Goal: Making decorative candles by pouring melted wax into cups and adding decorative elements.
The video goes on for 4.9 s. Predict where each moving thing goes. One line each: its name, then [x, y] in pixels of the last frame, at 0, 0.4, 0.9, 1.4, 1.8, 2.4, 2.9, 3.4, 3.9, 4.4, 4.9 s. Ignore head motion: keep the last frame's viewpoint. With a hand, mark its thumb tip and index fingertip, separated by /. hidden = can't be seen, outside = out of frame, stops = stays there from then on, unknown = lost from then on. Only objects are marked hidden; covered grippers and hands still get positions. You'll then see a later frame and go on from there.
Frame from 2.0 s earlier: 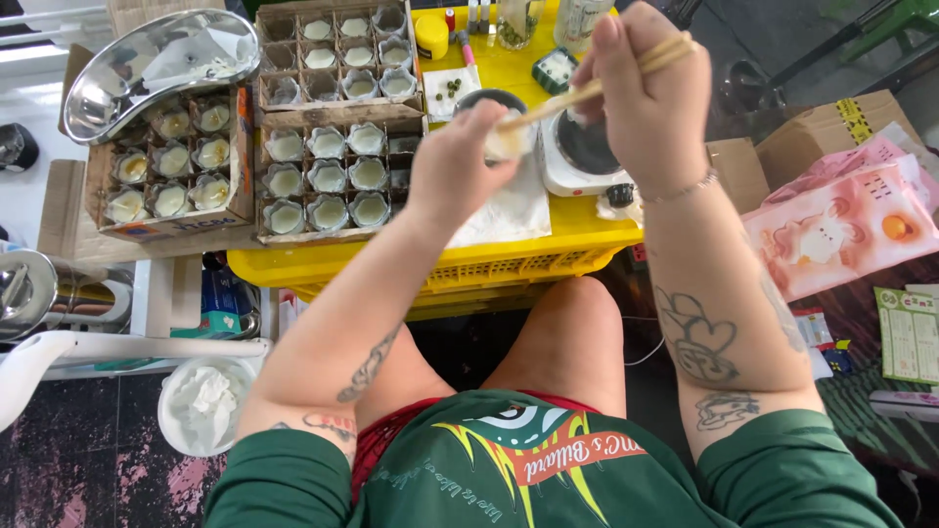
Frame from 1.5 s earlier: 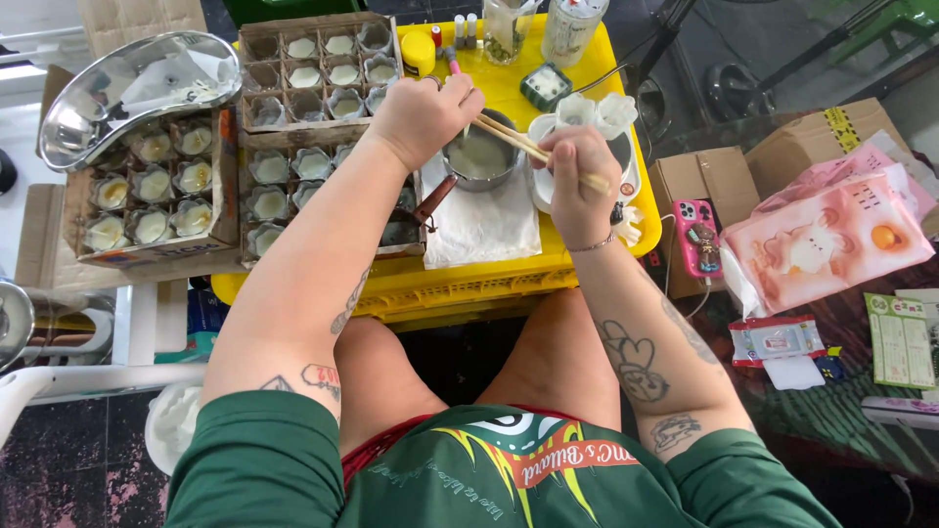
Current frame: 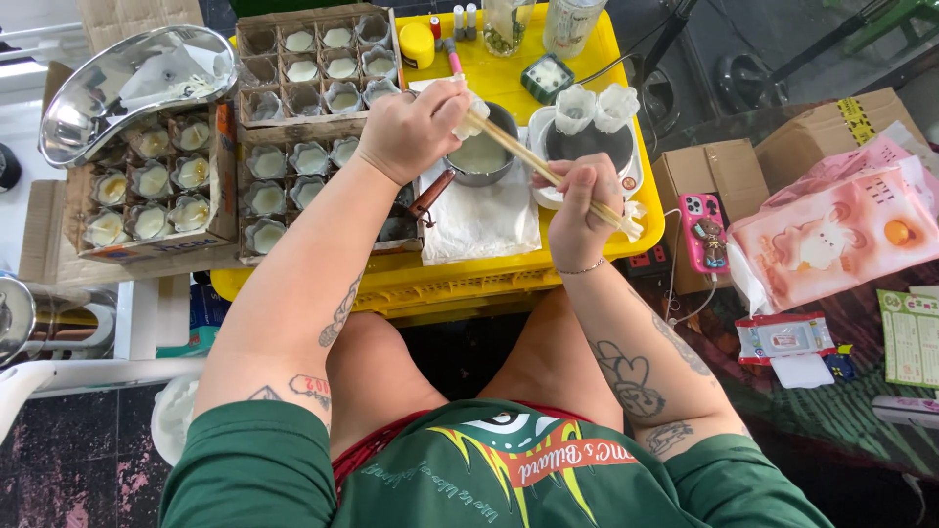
pair of wooden chopsticks: [543, 169] [540, 166] [520, 195] [545, 183] [552, 179] [553, 173] [549, 163] [548, 163] [544, 173] [509, 205] [510, 207]
left hand: [458, 130]/[465, 99] [463, 129]/[470, 105] [462, 121]/[477, 115] [464, 116]/[479, 113] [464, 116]/[478, 115] [461, 107]/[469, 104] [456, 124]/[464, 100] [455, 113]/[460, 103] [455, 120]/[456, 106] [461, 117]/[459, 111] [456, 120]/[462, 119]
right hand: [587, 169]/[564, 187] [583, 178]/[563, 189] [525, 214]/[528, 220] [579, 183]/[559, 199] [589, 180]/[563, 188] [608, 170]/[575, 187] [617, 170]/[589, 183] [612, 169]/[581, 183] [607, 176]/[578, 191] [513, 241]/[520, 244] [506, 244]/[519, 239]

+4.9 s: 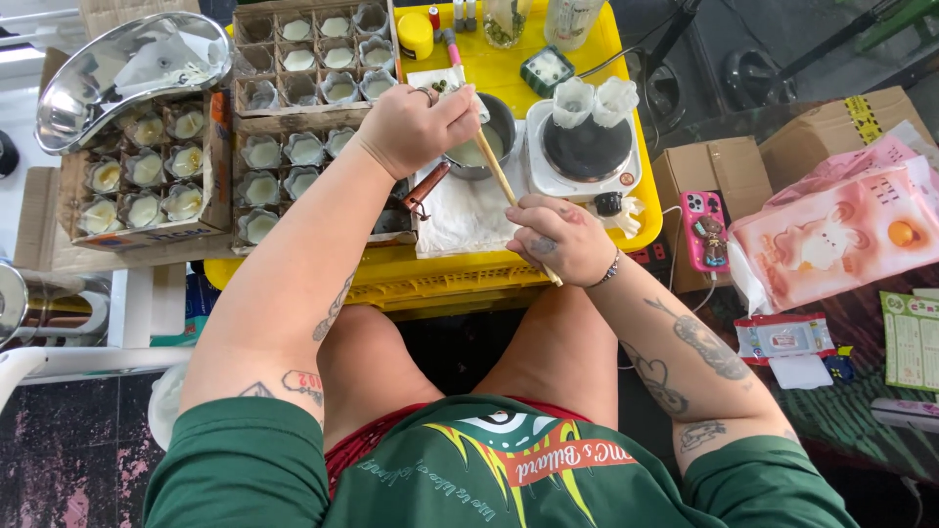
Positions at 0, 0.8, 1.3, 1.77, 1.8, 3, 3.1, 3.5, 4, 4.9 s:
pair of wooden chopsticks: [514, 202] [518, 189] [517, 194] [521, 200] [523, 198] [513, 196] [510, 195] [523, 188] [549, 171] [532, 159]
left hand: [460, 113]/[466, 112] [458, 107]/[469, 104] [458, 109]/[467, 106] [457, 110]/[467, 108] [457, 110]/[467, 109] [456, 116]/[470, 116] [457, 118]/[473, 118] [455, 118]/[470, 121] [452, 126]/[452, 92] [464, 128]/[464, 99]
right hand: [509, 241]/[522, 236] [523, 203]/[523, 216] [521, 208]/[524, 221] [535, 211]/[531, 228] [537, 211]/[532, 228] [524, 204]/[525, 222] [515, 202]/[518, 214] [534, 193]/[535, 211] [593, 171]/[571, 194] [574, 167]/[555, 190]

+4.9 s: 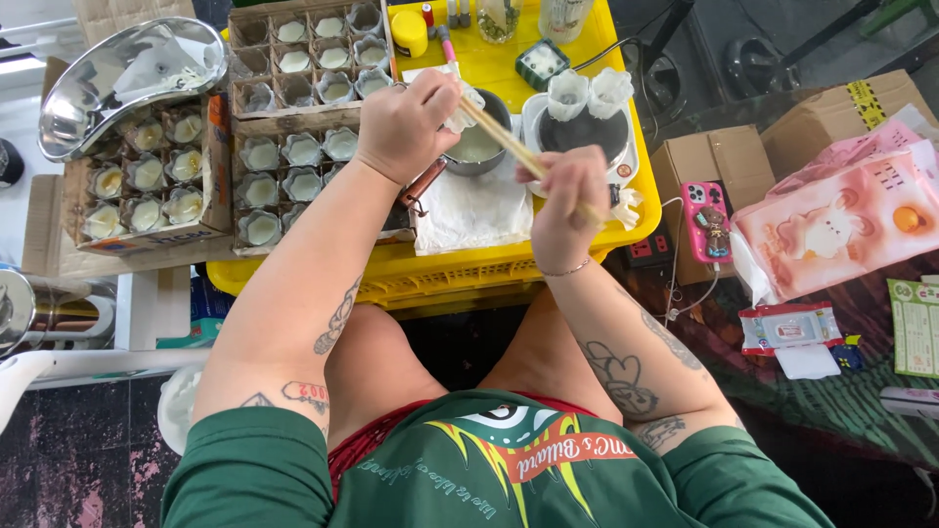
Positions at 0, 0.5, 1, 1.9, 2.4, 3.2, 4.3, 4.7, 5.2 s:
pair of wooden chopsticks: [525, 155] [515, 175] [527, 155] [527, 165] [551, 144] [502, 173] [537, 156] [543, 152] [538, 169]
small flower-shaped glass cup: [461, 107] [463, 105] [466, 87] [465, 87] [466, 89] [458, 87] [460, 101] [459, 99] [456, 94]
left hand: [458, 126]/[457, 98] [456, 115]/[461, 103] [460, 95]/[466, 93] [454, 91]/[465, 95] [462, 87]/[462, 88] [453, 98]/[452, 85] [454, 111]/[456, 97] stops
right hand: [567, 163]/[549, 186] [531, 179]/[527, 201] [543, 151]/[532, 159] [548, 162]/[535, 178] [600, 141]/[574, 161] [508, 205]/[506, 212] [575, 165]/[554, 184] [594, 160]/[573, 178] [589, 177]/[567, 197]

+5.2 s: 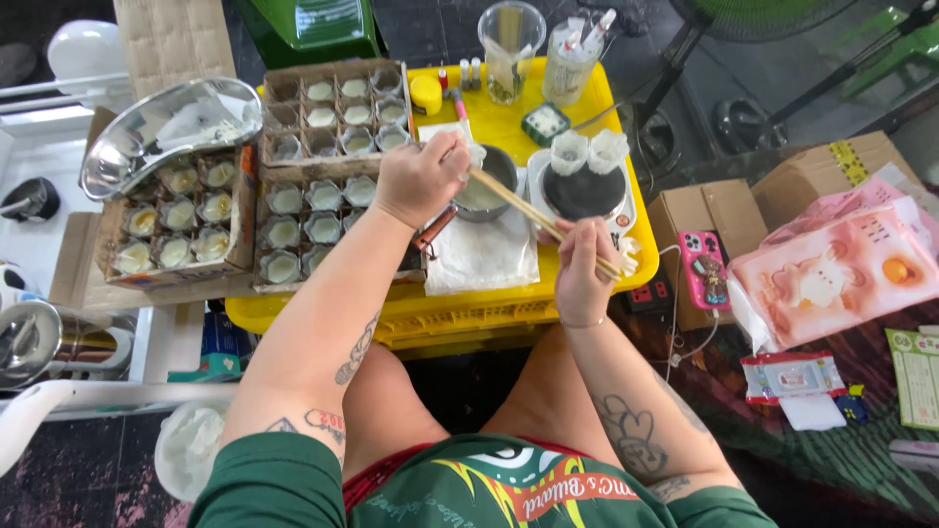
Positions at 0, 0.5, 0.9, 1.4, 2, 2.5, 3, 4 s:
pair of wooden chopsticks: [540, 220] [525, 236] [522, 255] [514, 239] [519, 238] [518, 222] [508, 239] [558, 241]
small flower-shaped glass cup: [467, 154] [467, 163] [467, 169] [470, 172] [466, 169] [464, 164] [460, 167] [438, 161]
left hand: [462, 169]/[463, 154] [459, 169]/[470, 166] [456, 168]/[469, 170] [463, 175]/[470, 182] [460, 173]/[468, 178] [457, 168]/[463, 171] [453, 170]/[463, 162] [451, 182]/[420, 159]
right hand: [587, 228]/[567, 246] [535, 263]/[533, 269] [531, 275]/[532, 280] [513, 247]/[515, 253] [523, 245]/[527, 255] [529, 218]/[522, 229] [506, 236]/[508, 247] [585, 226]/[566, 251]

